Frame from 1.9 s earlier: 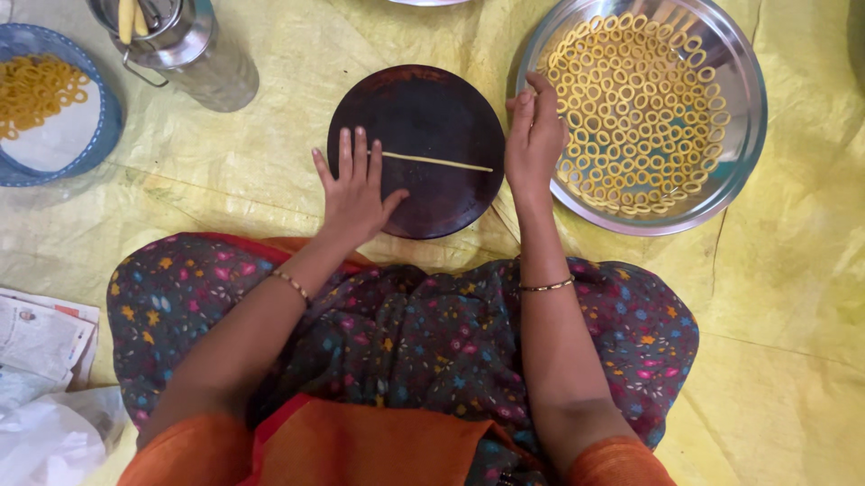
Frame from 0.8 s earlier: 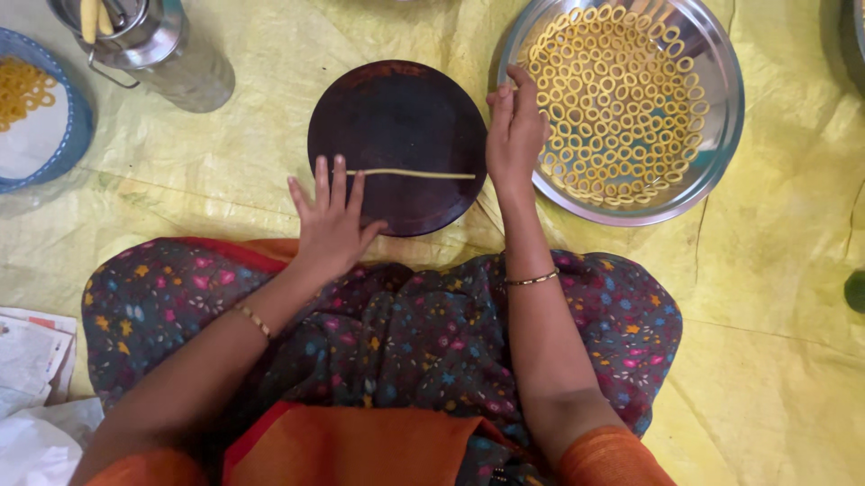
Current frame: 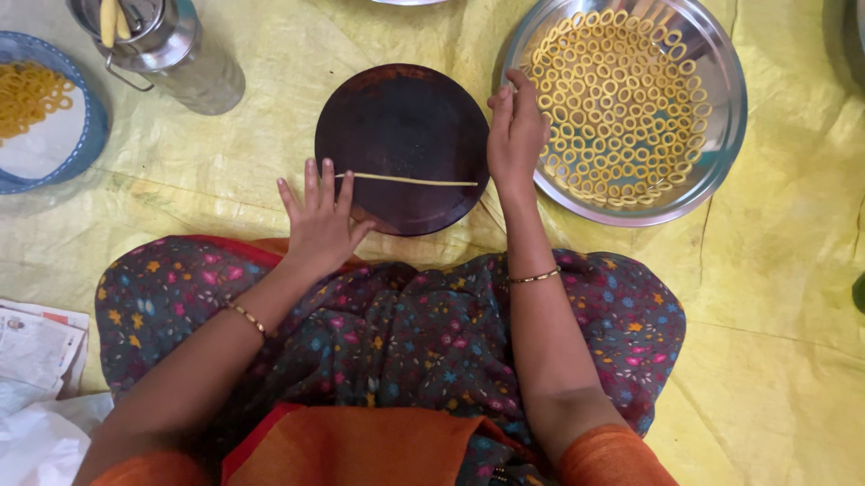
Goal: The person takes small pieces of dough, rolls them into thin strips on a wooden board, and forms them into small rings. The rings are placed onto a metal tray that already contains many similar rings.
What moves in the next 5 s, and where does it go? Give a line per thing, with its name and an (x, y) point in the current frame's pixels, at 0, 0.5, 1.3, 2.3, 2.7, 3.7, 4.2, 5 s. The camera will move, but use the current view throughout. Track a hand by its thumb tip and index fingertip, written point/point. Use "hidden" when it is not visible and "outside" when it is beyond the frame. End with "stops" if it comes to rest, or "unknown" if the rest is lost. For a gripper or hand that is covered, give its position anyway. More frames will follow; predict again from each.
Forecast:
thin yellow dough strip: (403, 180) (405, 157) (402, 163) (415, 143) (410, 119) (402, 128) (370, 149) (360, 168)
left hand: (372, 224)/(347, 172) (339, 177)/(312, 132) (346, 177)/(338, 163) (426, 153)/(425, 154) (420, 133)/(422, 133) (427, 137)/(433, 133) (418, 142)/(423, 149) (410, 142)/(403, 116)
right hand: (506, 88)/(508, 73) (501, 99)/(504, 88) (471, 165)/(474, 160) (464, 133)/(465, 120) (461, 131)/(460, 113) (437, 132)/(455, 105) (423, 146)/(420, 132) (437, 140)/(443, 117)

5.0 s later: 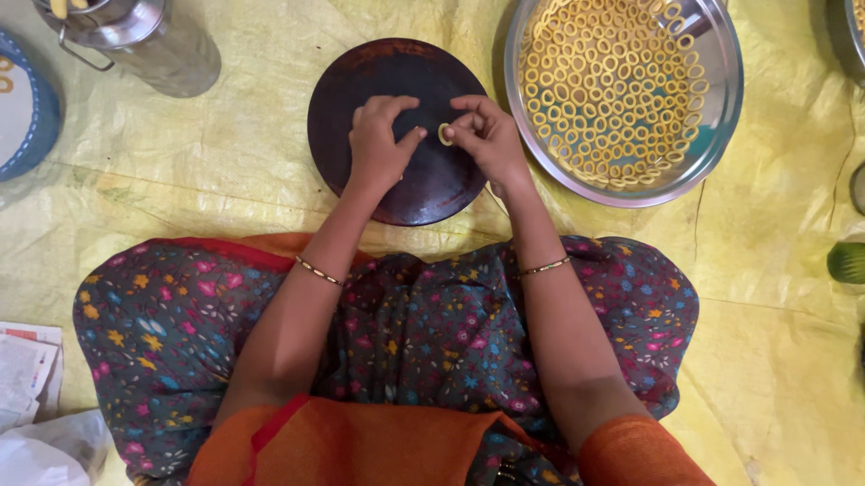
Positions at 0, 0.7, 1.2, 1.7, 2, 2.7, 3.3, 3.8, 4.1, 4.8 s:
small yellow dough ring: (446, 134) (439, 143) (426, 164) (406, 174) (397, 163) (398, 159) (397, 156) (399, 160) (399, 165) (391, 165)
left hand: (417, 133)/(410, 105) (432, 147)/(433, 145) (415, 153)/(422, 161) (400, 157)/(402, 167) (378, 143)/(392, 156) (382, 146)/(395, 158) (394, 157)/(398, 155) (399, 164)/(398, 162) (392, 159)/(398, 166) (382, 155)/(387, 168)
right hand: (447, 130)/(452, 105) (446, 138)/(446, 105) (438, 144)/(432, 118) (438, 140)/(435, 128) (436, 154)/(438, 140) (426, 157)/(427, 142) (452, 144)/(452, 131) (531, 131)/(530, 125) (528, 137)/(525, 135) (530, 156)/(532, 139)

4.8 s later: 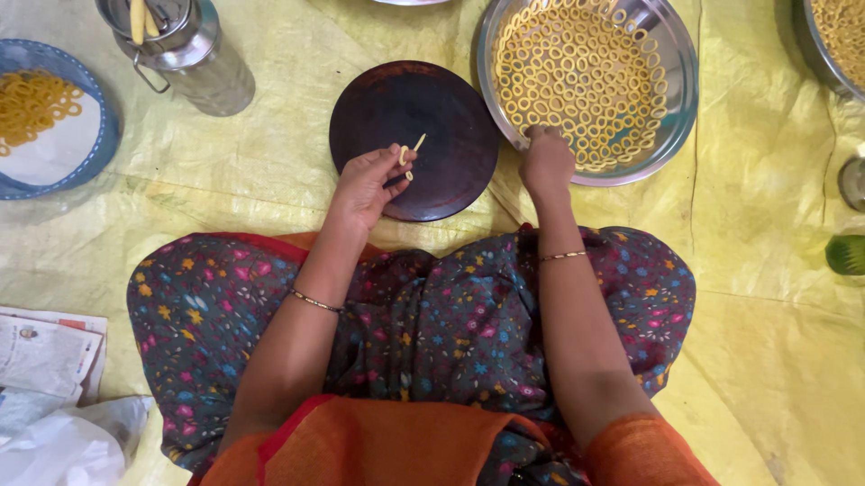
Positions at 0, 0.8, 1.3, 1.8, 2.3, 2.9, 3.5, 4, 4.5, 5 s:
thin yellow dough strip: (416, 147) (416, 147) (416, 147) (416, 147) (416, 147) (416, 147) (416, 147) (416, 147) (416, 147) (415, 166)
small yellow dough ring: (404, 155) (421, 161) (425, 160) (429, 161) (460, 143) (567, 152) (561, 152) hidden hidden hidden
left hand: (397, 146)/(401, 158) (426, 165)/(421, 160) (429, 166)/(424, 162) (424, 166)/(428, 160) (443, 169)/(444, 144) (431, 167)/(434, 153) (431, 162)/(432, 150) (415, 153)/(416, 141) (394, 168)/(398, 141) (393, 159)/(389, 142)
right hand: (528, 153)/(529, 138) (448, 159)/(435, 164) (442, 158)/(435, 164) (440, 161)/(436, 164) (470, 143)/(467, 145) (562, 155)/(568, 149) (569, 154)/(561, 151) (575, 141)/(571, 133) (442, 149)/(420, 132) (434, 145)/(424, 137)

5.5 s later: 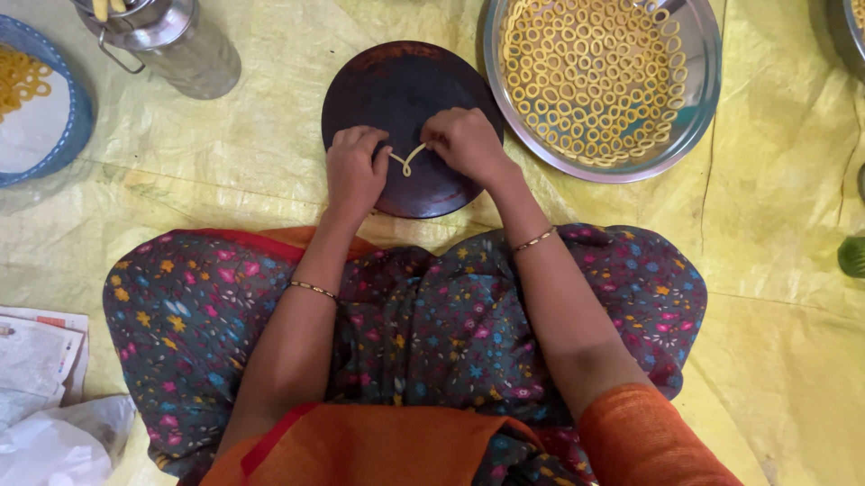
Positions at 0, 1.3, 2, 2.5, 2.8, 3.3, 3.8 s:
thin yellow dough strip: (406, 163) (416, 133) (391, 149) (402, 149) (396, 140) (407, 151) (401, 157)
left hand: (388, 149)/(385, 136) (362, 117)/(335, 97) (495, 124)/(483, 69) (501, 142)/(492, 88) (501, 114)/(488, 63) (508, 150)/(504, 95) (490, 165)/(486, 110)
right hand: (431, 143)/(428, 139) (489, 96)/(491, 93) (526, 47)/(525, 46) (522, 41)/(521, 40) (547, 36)/(536, 36) (527, 39)/(524, 41) (530, 43)/(528, 47)

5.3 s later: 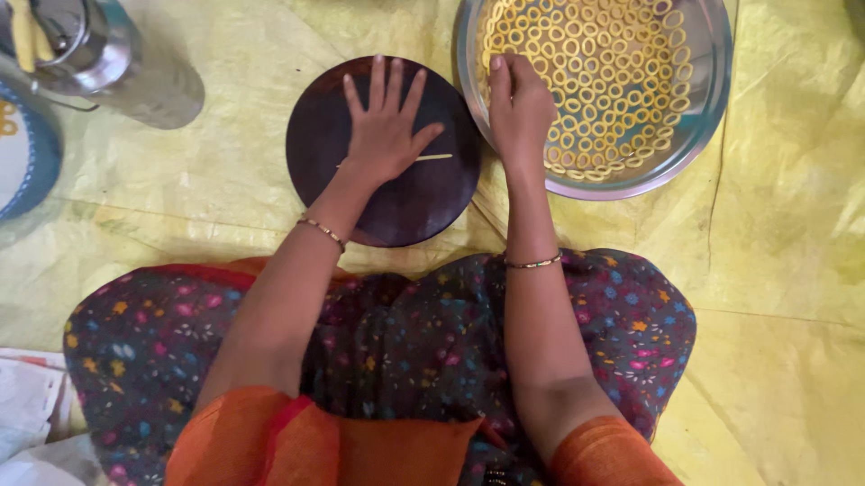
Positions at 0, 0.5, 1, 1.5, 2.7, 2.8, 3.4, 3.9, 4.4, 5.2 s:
thin yellow dough strip: (419, 158) (386, 187) (378, 184) (385, 173) (404, 169) (405, 167) (404, 161) (407, 148) (402, 140) (407, 163)
left hand: (439, 127)/(418, 73) (387, 203)/(357, 148) (355, 208)/(332, 173) (345, 183)/(325, 158) (348, 174)/(344, 173) (351, 177)/(344, 171) (379, 152)/(375, 137) (408, 167)/(404, 157) (398, 144)/(402, 149) (410, 163)/(408, 167)
right hand: (498, 59)/(499, 60) (453, 129)/(457, 118) (408, 235)/(424, 180) (391, 220)/(407, 165) (470, 174)/(468, 156) (461, 169)/(458, 150) (442, 153)/(442, 147) (418, 144)/(414, 134) (416, 150)/(420, 137) (412, 142)/(414, 131)

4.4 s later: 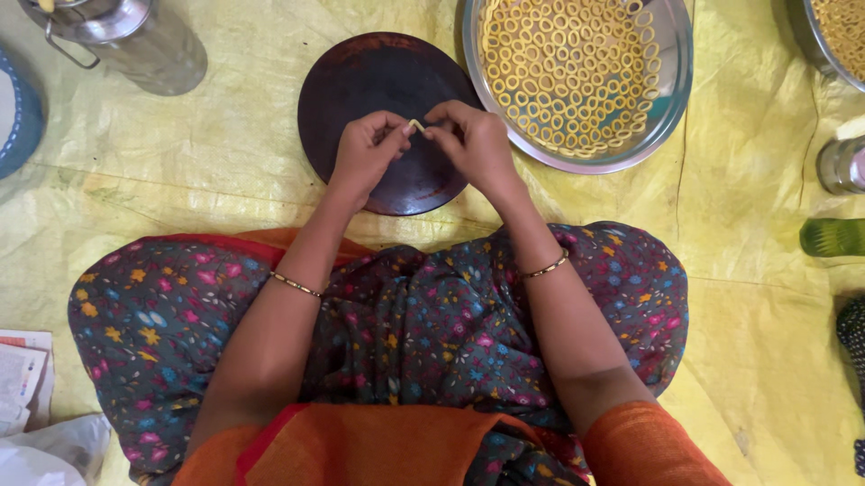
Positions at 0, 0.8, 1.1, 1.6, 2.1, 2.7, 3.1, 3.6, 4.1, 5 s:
thin yellow dough strip: (414, 124) (417, 147) (403, 143) (378, 174) (380, 173) (397, 153) stops
small yellow dough ring: hidden hidden hidden hidden hidden (428, 145) (416, 151) (414, 147) (406, 153) (394, 136)
left hand: (409, 128)/(411, 134) (421, 147)/(417, 151) (395, 135)/(401, 143) (405, 143)/(407, 150) (407, 141)/(408, 151) (396, 141)/(386, 126) (413, 149)/(413, 141) (409, 147)/(412, 150) (403, 143)/(408, 151) (386, 132)/(395, 138)
right hand: (430, 133)/(435, 121) (426, 126)/(424, 116) (428, 126)/(423, 125) (414, 150)/(412, 141) (413, 152)/(416, 146) (428, 141)/(429, 124) (427, 130)/(417, 124) (422, 143)/(420, 120) (422, 142)/(418, 120) (427, 135)/(423, 121)

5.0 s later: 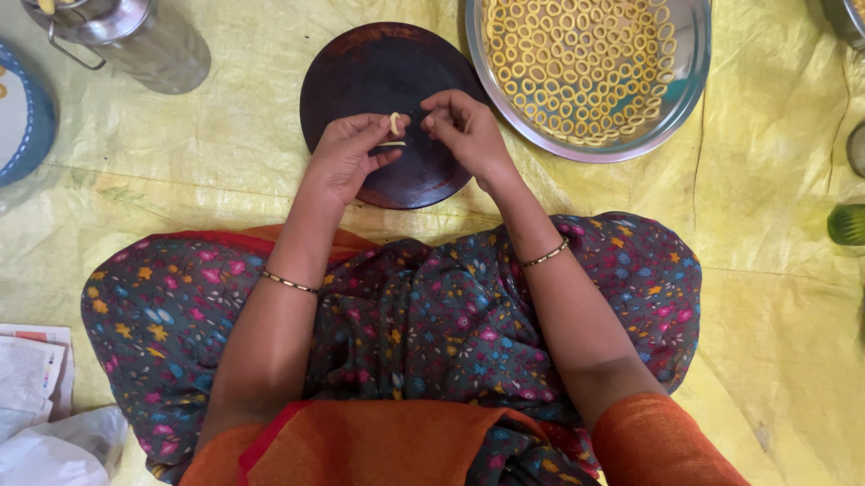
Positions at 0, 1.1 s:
left hand: (386, 120)/(396, 126) (399, 132)/(399, 124)
right hand: (430, 122)/(424, 108) (422, 118)/(410, 130)

